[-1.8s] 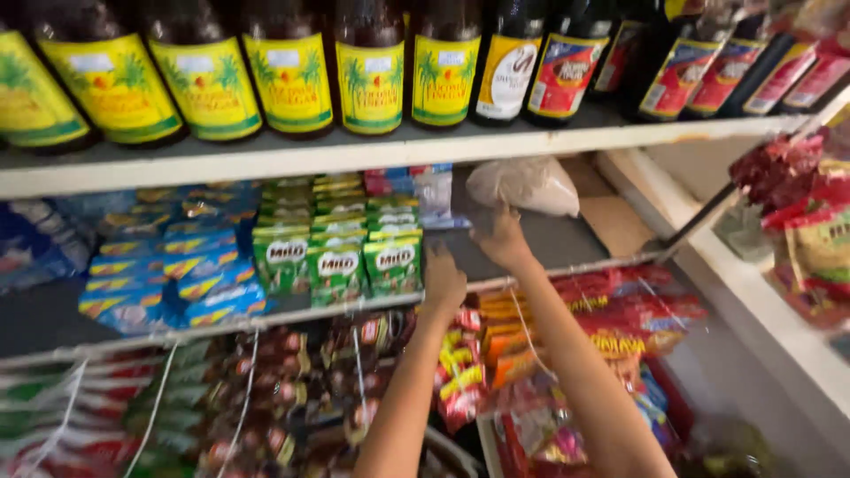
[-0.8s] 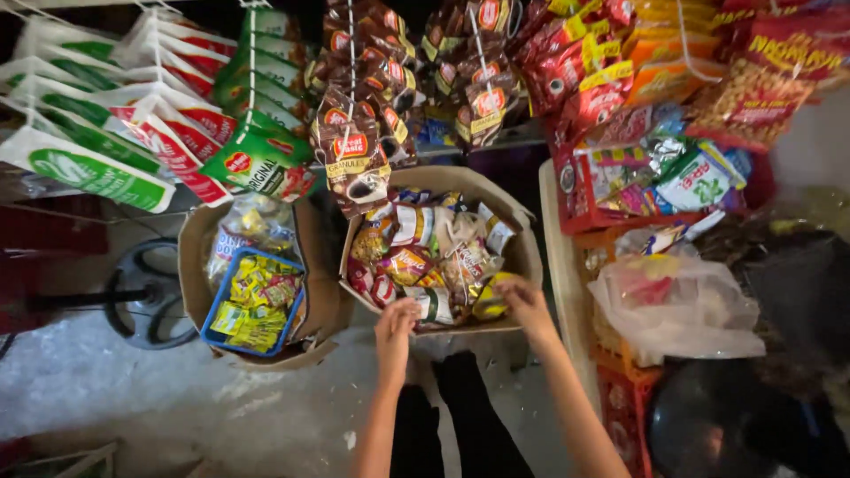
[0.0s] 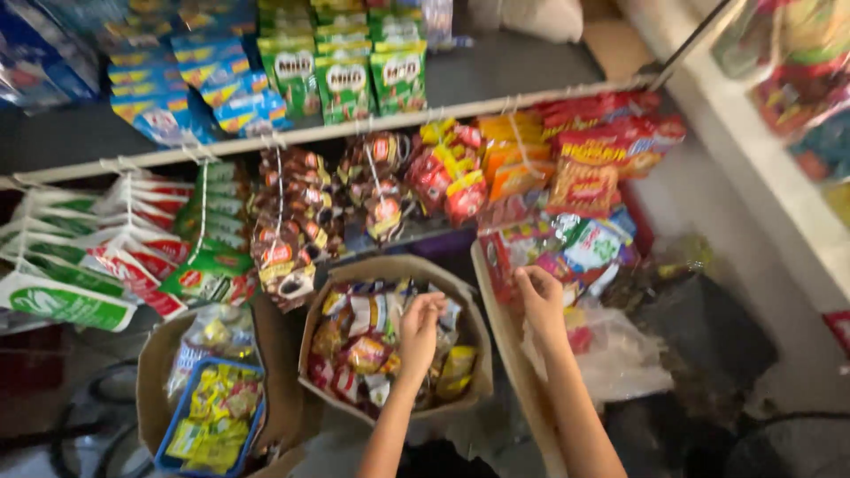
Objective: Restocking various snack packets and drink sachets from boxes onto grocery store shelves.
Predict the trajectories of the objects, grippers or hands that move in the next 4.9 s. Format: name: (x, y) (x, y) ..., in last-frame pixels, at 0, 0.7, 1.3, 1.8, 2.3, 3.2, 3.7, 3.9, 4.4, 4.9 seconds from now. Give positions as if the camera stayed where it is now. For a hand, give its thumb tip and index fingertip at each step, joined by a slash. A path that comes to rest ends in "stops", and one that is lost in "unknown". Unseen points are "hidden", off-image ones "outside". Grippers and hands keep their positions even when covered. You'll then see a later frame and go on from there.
bunch of orange sachets: (515, 154) (515, 154) (495, 136) (502, 143) (507, 175) (450, 300) (395, 318) (396, 326) (388, 316) (380, 309)
white wire display hook: (521, 143) (521, 143) (505, 111) (511, 114) (519, 147) (451, 278) (399, 312) (395, 317) (392, 306) (383, 307)
left hand: (433, 303)/(442, 298) (471, 205)/(478, 199) (447, 208)/(454, 205) (439, 218)/(445, 213) (453, 229)/(455, 216) (436, 274)/(427, 252) (387, 320)/(388, 321) (385, 337)/(375, 341) (388, 318)/(383, 319) (389, 318)/(385, 317)
right hand: (519, 271)/(512, 276) (510, 144)/(516, 147) (504, 142)/(497, 147) (512, 137)/(506, 141) (521, 169)/(518, 174) (466, 301)/(472, 308) (420, 330)/(427, 328) (418, 334)/(420, 329) (412, 318)/(408, 309) (389, 323)/(374, 307)

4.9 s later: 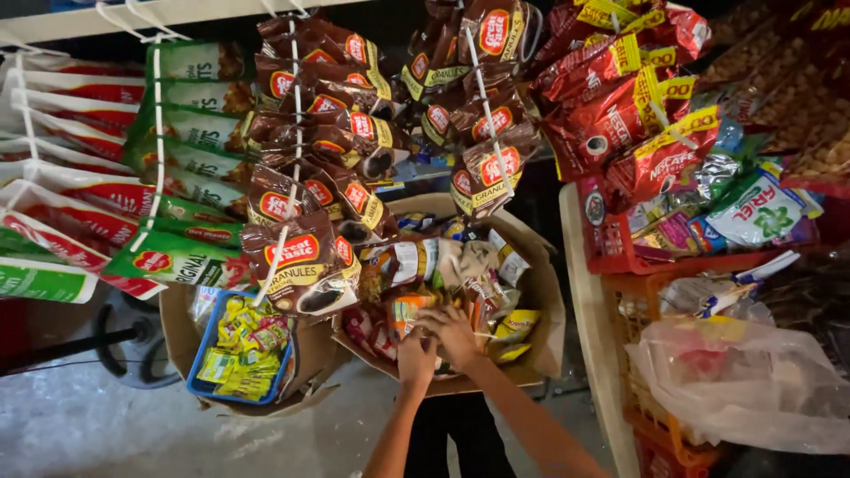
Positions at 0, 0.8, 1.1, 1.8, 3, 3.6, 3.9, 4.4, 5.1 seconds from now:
bunch of orange sachets: (422, 316) (418, 319) (417, 315) (446, 436) stops
white wire display hook: (428, 332) (421, 339) (428, 326) (470, 337) hidden hidden hidden hidden hidden
left hand: (435, 335)/(428, 330) (433, 329)/(426, 334) (437, 330)/(431, 332) (477, 375)/(466, 378) unknown
right hand: (435, 345)/(415, 321) (439, 331)/(437, 317) (440, 335)/(433, 315) (493, 376)/(491, 355) unknown

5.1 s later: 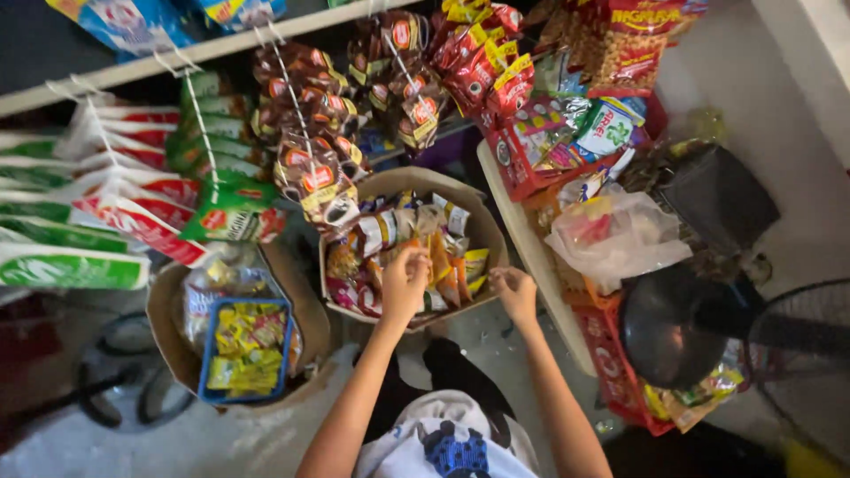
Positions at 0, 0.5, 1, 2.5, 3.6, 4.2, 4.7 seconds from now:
bunch of red Nagaraya nut packets: (631, 40) (631, 40) (631, 40) (623, 42) (572, 218) (431, 246) (407, 249)
white wire display hook: hidden hidden hidden hidden (568, 148) (424, 237) (376, 266)
left hand: (424, 258)/(426, 254) (446, 307)/(445, 306) (577, 122)/(578, 114) (635, 41)/(641, 43) (532, 160)/(525, 153) (422, 248)/(419, 234) (383, 266)/(380, 263)
right hand: (496, 272)/(492, 271) (467, 306)/(467, 302) (688, 43)/(680, 48) (597, 4)/(605, 5) (580, 177)/(578, 180) (441, 235)/(442, 234) (401, 272)/(388, 242)

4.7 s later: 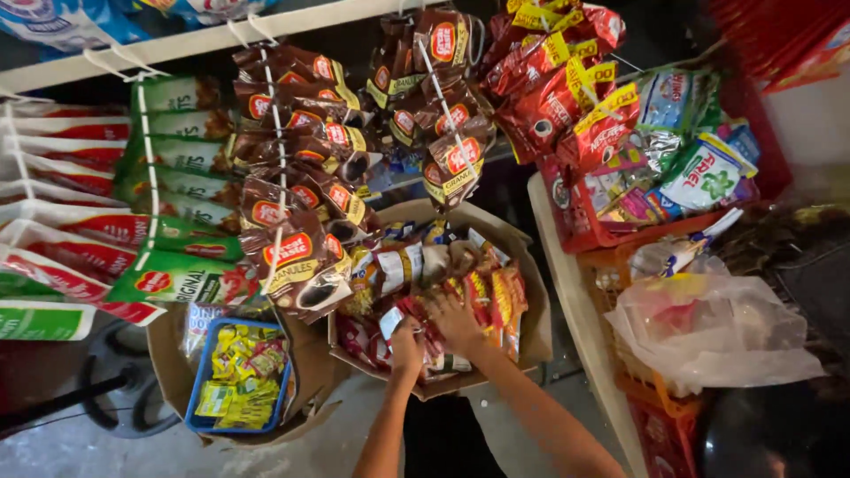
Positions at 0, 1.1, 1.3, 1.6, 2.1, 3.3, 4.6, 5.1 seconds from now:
bunch of red Nagaraya nut packets: (452, 305) (440, 273) (435, 275) (432, 269) (417, 289) stops
white wire display hook: (414, 327) (423, 299) (423, 297) (418, 299) (449, 312) hidden hidden hidden
bunch of red snack packets: (784, 37) (784, 37) (784, 37) (784, 37) (784, 37) (784, 37) (784, 37) (761, 42)
left hand: (423, 327)/(420, 324) (427, 305)/(423, 292) (423, 300)/(422, 291) (417, 314)/(417, 308) (421, 314)/(411, 311) unknown
right hand: (443, 340)/(432, 302) (430, 292)/(434, 266) (431, 291)/(435, 266) (434, 282)/(441, 258) (482, 316)/(474, 300) unknown

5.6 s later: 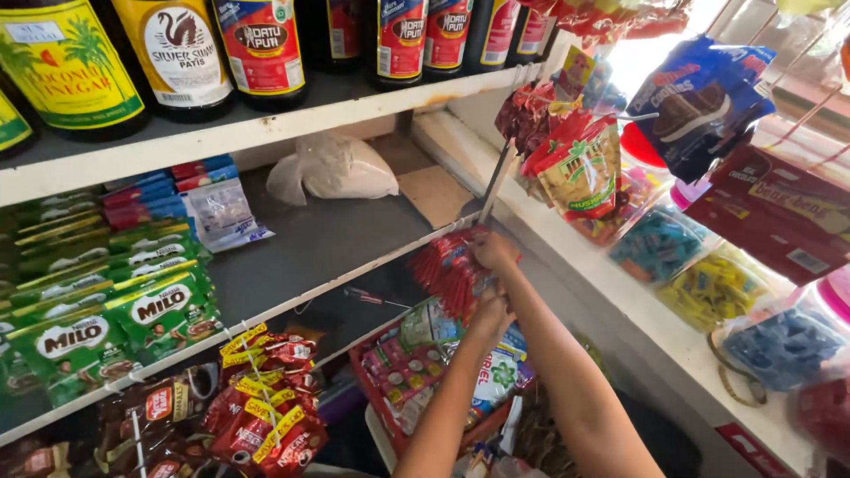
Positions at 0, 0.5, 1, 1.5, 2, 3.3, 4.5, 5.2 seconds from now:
bunch of red snack packets: (454, 270) (458, 270) (406, 454) outside outside outside outside outside
white wire display hook: (478, 250) (474, 248) (384, 437) outside outside outside outside hidden
left hand: (509, 282)/(516, 282) (501, 305)/(503, 287) (371, 448)/(351, 415) outside outside outside outside outside
right hand: (469, 248)/(474, 247) (477, 254)/(480, 249) (415, 443)/(406, 432) outside outside outside outside outside

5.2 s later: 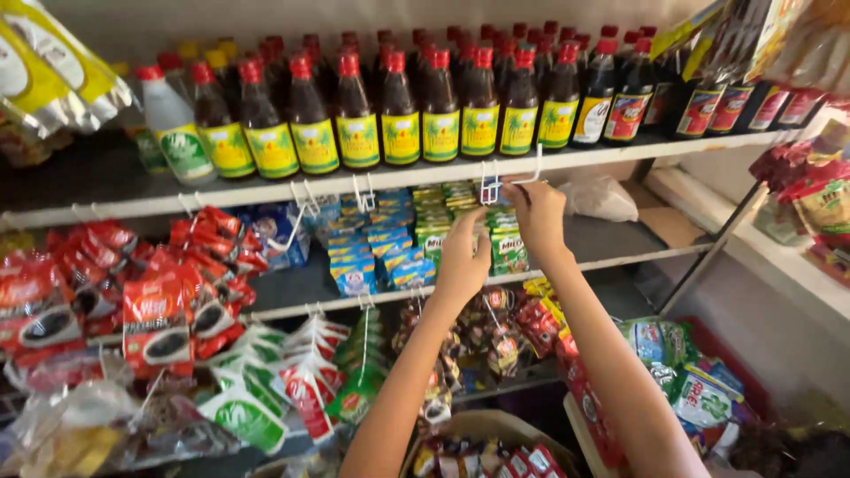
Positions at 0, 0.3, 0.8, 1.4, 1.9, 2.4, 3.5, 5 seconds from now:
white wire display hook: (364, 195) (364, 195) (364, 195) (366, 180) (400, 160) (397, 186) stops
left hand: (485, 233)/(484, 209) (489, 224)/(488, 202) (363, 229)/(351, 220) (356, 190)/(363, 187) (392, 180)/(394, 172) (396, 233)/(390, 208) outside (527, 477)/(520, 473)
right hand: (510, 185)/(510, 180) (505, 184)/(503, 180) (427, 225)/(430, 214) (361, 179)/(364, 175) (394, 167)/(399, 164) (413, 219)/(413, 207) outside (560, 438)/(559, 407)

